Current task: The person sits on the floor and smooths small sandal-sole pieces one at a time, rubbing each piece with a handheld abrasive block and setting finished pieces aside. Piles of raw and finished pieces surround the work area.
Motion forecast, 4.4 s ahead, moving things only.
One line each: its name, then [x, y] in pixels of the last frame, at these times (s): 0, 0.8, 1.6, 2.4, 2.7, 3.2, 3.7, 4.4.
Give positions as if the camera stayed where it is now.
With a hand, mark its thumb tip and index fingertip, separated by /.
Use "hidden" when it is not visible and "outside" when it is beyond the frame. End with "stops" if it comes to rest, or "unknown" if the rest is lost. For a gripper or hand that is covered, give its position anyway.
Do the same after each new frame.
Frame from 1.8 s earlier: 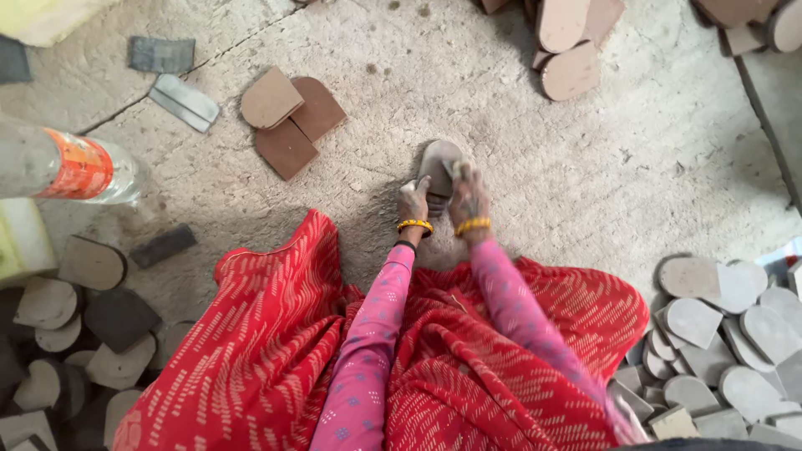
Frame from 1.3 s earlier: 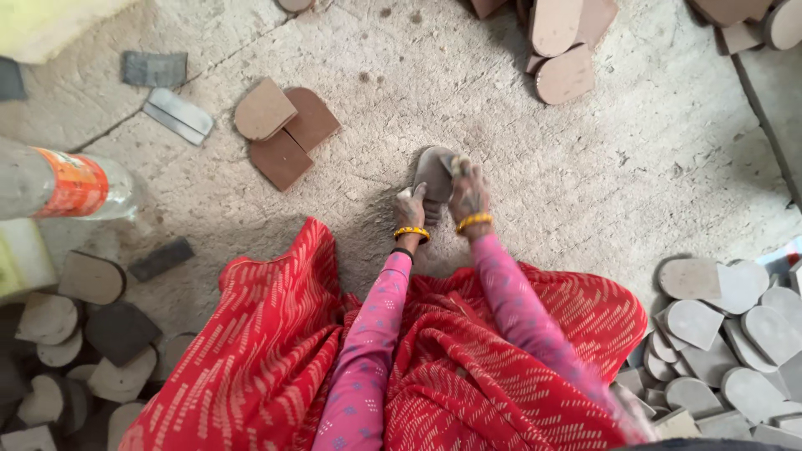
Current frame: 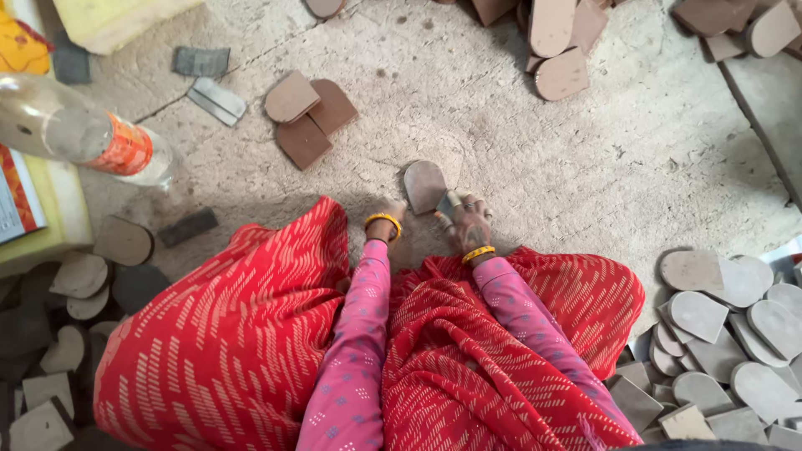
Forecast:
grey-brown rounded sole piece: [425, 185] [436, 200] [435, 189] [437, 202] stops
grey handheld abrasive pad: [447, 204] [460, 217] [442, 196] [455, 221] [446, 206] [447, 210] stops
left hand: [397, 201]/[397, 209] [426, 187]/[430, 172] [426, 191]/[425, 179] [423, 196]/[422, 176] [422, 190]/[423, 179] stops
right hand: [439, 219]/[454, 196] [457, 204]/[473, 205] [437, 179]/[457, 184] [450, 203]/[464, 206] [443, 188]/[459, 194] [443, 194]/[460, 205] [442, 189]/[456, 196] [445, 196]/[459, 199]

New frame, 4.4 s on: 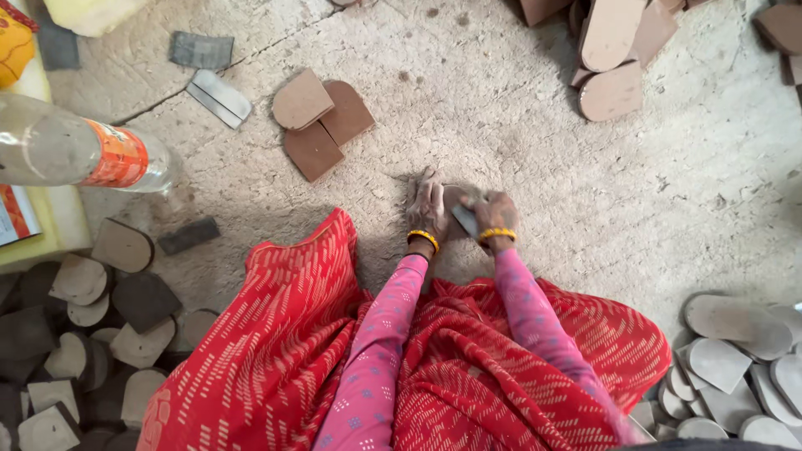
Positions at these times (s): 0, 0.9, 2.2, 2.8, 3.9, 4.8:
grey-brown rounded sole piece: [452, 207] [455, 207] [451, 201] [447, 185] [439, 203] [446, 220]
grey handheld abrasive pad: [466, 218] [471, 220] [465, 200] [460, 180] [490, 212] [462, 230]
left hand: [439, 197]/[440, 186] [439, 196]/[441, 182] [441, 186]/[442, 172] [444, 177]/[433, 149] [430, 196]/[452, 176] [437, 200]/[427, 173]
right hand: [463, 200]/[477, 204] [470, 200]/[485, 208] [461, 180]/[478, 184] [457, 162]/[475, 162] [493, 192]/[494, 187] [458, 218]/[476, 223]

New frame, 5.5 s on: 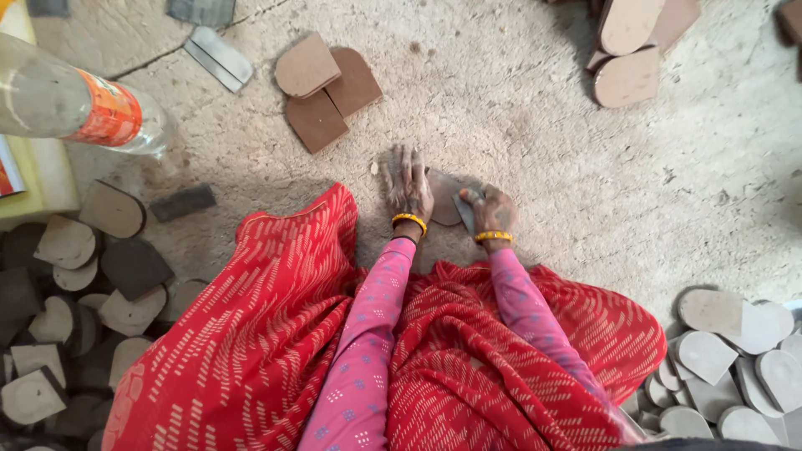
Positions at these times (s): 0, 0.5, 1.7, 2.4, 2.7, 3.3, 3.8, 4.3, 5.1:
grey handheld abrasive pad: [466, 210] [471, 215] [459, 201] [455, 191] [468, 214] [459, 201] [458, 203] [462, 207] [438, 180]
right hand: [463, 193]/[476, 198] [464, 201]/[482, 207] [453, 184]/[469, 192] [449, 175]/[468, 182] [461, 197]/[480, 205] [450, 185]/[468, 189] [447, 190]/[467, 195] [453, 192]/[470, 198] [427, 163]/[440, 165]

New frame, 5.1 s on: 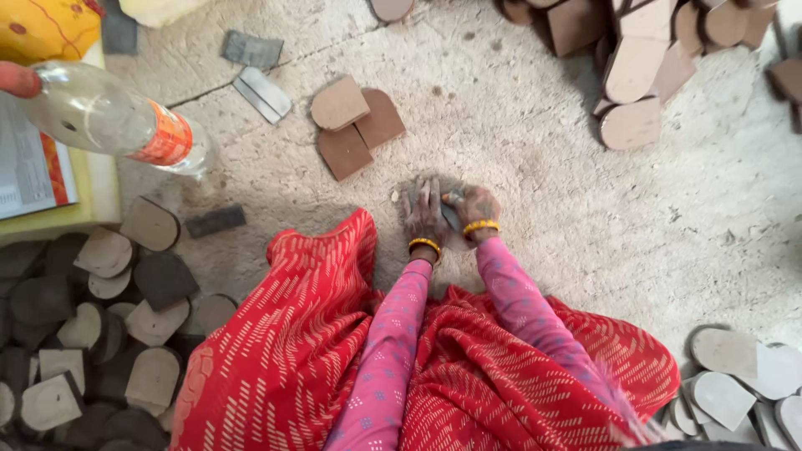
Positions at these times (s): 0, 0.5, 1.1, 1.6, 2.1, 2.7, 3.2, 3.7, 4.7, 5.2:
grey handheld abrasive pad: [452, 213] [449, 212] [449, 214] [450, 215] [455, 223] [458, 216] [463, 218] [475, 242] [483, 257] [461, 230]
right hand: [443, 196]/[454, 199] [443, 195]/[459, 198] [443, 195]/[459, 199] [443, 199]/[459, 202] [446, 209]/[460, 209] [454, 201]/[470, 205] [457, 205]/[473, 210] [468, 223]/[485, 229] [475, 233]/[492, 243] [456, 213]/[474, 218]

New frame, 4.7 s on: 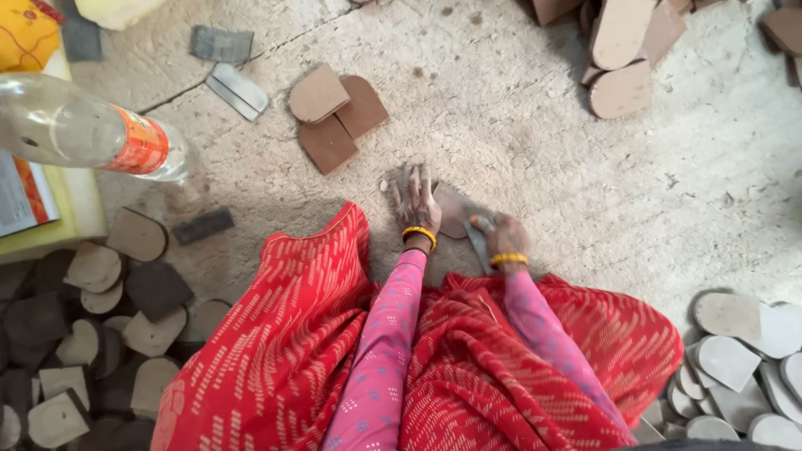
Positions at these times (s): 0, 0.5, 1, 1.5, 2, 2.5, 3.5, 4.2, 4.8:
grey-brown rounded sole piece: [447, 210] [440, 209] [436, 205] [443, 202] [434, 200] [440, 200] [461, 200] [468, 204] [467, 204]
grey handheld abrasive pad: [480, 239] [456, 213] [446, 200] [500, 216] [485, 214] [493, 210] [473, 198] [459, 203] [477, 188]
left hand: [427, 194]/[423, 164] [425, 192]/[421, 163] [432, 188]/[421, 162] [439, 200]/[434, 174] [467, 225]/[465, 192] [452, 205]/[428, 169] [461, 206]/[452, 193] [468, 221]/[466, 203] [471, 220]/[460, 204]
right hand: [469, 215]/[487, 224] [449, 196]/[468, 201] [441, 181]/[459, 186] [512, 188]/[521, 199] [496, 190]/[508, 202] [475, 212]/[522, 187] [479, 219]/[488, 195] [473, 217]/[469, 204] [482, 215]/[481, 195]

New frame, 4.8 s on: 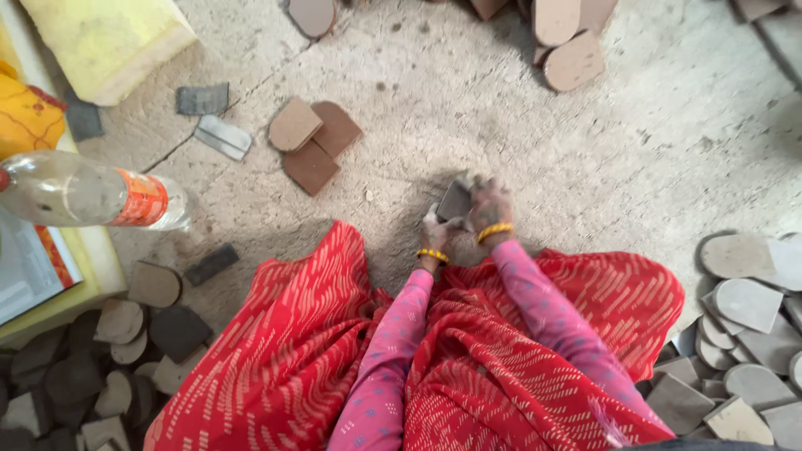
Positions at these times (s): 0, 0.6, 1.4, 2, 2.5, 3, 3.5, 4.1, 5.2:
grey handheld abrasive pad: [464, 184] [457, 189] [458, 182] [451, 199] [458, 179] [448, 207] [464, 202] [467, 202] [450, 203]
right hand: [474, 210]/[469, 191] [465, 215]/[465, 198] [462, 210]/[462, 191] [460, 211]/[456, 192] [469, 212]/[466, 193] [466, 216]/[462, 202] [477, 219]/[473, 204] [476, 221]/[474, 210] [464, 217]/[460, 195]

